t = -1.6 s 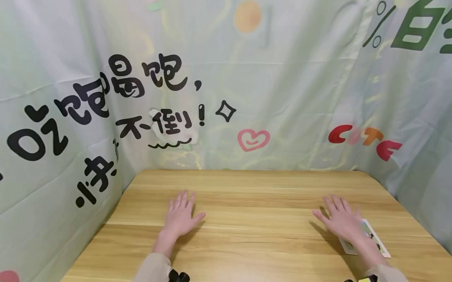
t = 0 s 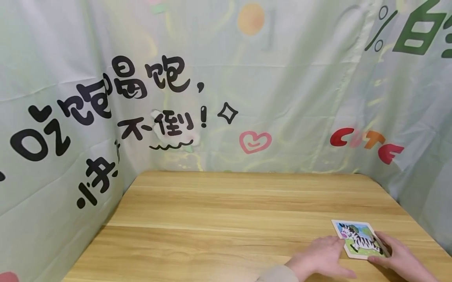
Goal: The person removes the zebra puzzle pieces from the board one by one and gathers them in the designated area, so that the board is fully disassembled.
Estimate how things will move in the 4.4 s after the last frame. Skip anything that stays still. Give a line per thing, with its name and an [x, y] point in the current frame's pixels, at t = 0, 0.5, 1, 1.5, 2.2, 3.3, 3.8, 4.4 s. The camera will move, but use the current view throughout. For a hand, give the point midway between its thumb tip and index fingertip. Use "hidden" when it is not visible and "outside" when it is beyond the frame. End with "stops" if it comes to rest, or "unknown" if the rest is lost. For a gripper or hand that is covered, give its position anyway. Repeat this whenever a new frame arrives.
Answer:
zebra puzzle board: [359, 239] [353, 241] [337, 236] [315, 229] [282, 228] [255, 234] stops
blue zebra face puzzle piece: [345, 228] [338, 229] [324, 224] [302, 217] [270, 217] [243, 223] stops
zebra mane puzzle piece: [355, 229] [348, 230] [334, 225] [312, 218] [280, 218] [253, 223] stops
sky and tree puzzle piece: [365, 230] [358, 231] [344, 227] [322, 221] [290, 218] [263, 224] [263, 225] hidden
pink zebra muzzle puzzle piece: [347, 237] [341, 238] [325, 231] [304, 224] [271, 225] [243, 231] stops
striped zebra body puzzle piece: [359, 239] [353, 240] [337, 235] [314, 228] [282, 227] [255, 234] stops
left hand: [357, 257] [355, 261] [337, 250] [313, 240] [276, 238] [244, 247] [244, 248] [249, 263]
right hand: [376, 245] [371, 246] [359, 243] [334, 236] [300, 235] [272, 244] [273, 236] [253, 222]

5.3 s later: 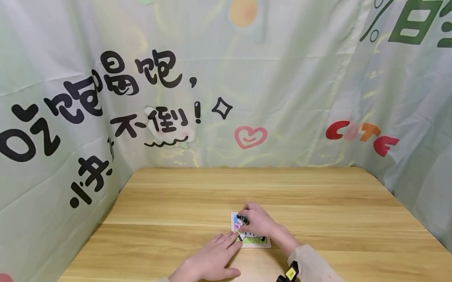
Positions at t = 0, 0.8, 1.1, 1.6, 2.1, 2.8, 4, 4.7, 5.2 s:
blue zebra face puzzle piece: [239, 219] [240, 218] [238, 218] [256, 212] [283, 204] stops
right hand: [242, 223] [241, 221] [241, 216] [259, 210] [287, 202] [289, 202] [281, 201] [249, 216] [246, 222]

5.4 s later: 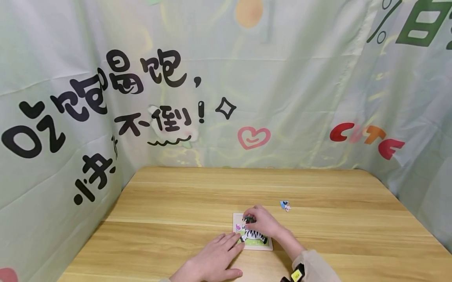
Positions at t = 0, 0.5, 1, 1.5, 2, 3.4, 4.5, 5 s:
zebra mane puzzle piece: [250, 220] [250, 219] [250, 218] [249, 217] [250, 218] [285, 207] [297, 205] [297, 206]
left hand: [248, 260] [248, 260] [248, 259] [248, 258] [257, 255] [257, 255] unknown
right hand: [248, 224] [248, 225] [248, 223] [250, 219] [250, 219] [291, 206] [304, 205] [304, 202]

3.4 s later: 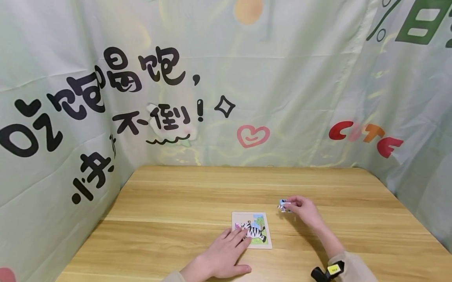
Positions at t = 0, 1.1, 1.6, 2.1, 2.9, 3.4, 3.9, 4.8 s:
zebra mane puzzle piece: [285, 205] [296, 204] stops
right hand: [290, 205] [303, 203] [304, 201] [285, 203] [265, 221] [263, 222] [263, 222] [266, 215]

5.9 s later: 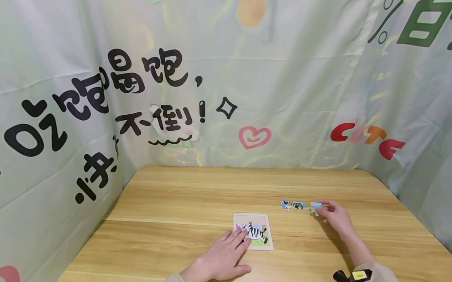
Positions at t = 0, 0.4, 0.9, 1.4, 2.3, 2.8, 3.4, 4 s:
right hand: [323, 207] [325, 204] [322, 206] [321, 206] [288, 204] [257, 218] [249, 229] [250, 230]

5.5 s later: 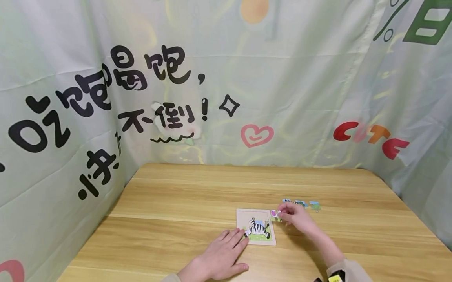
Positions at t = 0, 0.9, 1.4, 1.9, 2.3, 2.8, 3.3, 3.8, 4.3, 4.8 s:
pink zebra muzzle puzzle piece: [277, 215] [291, 215] stops
right hand: [281, 215] [298, 214] [299, 213] [287, 209] [267, 216] [261, 227] stops

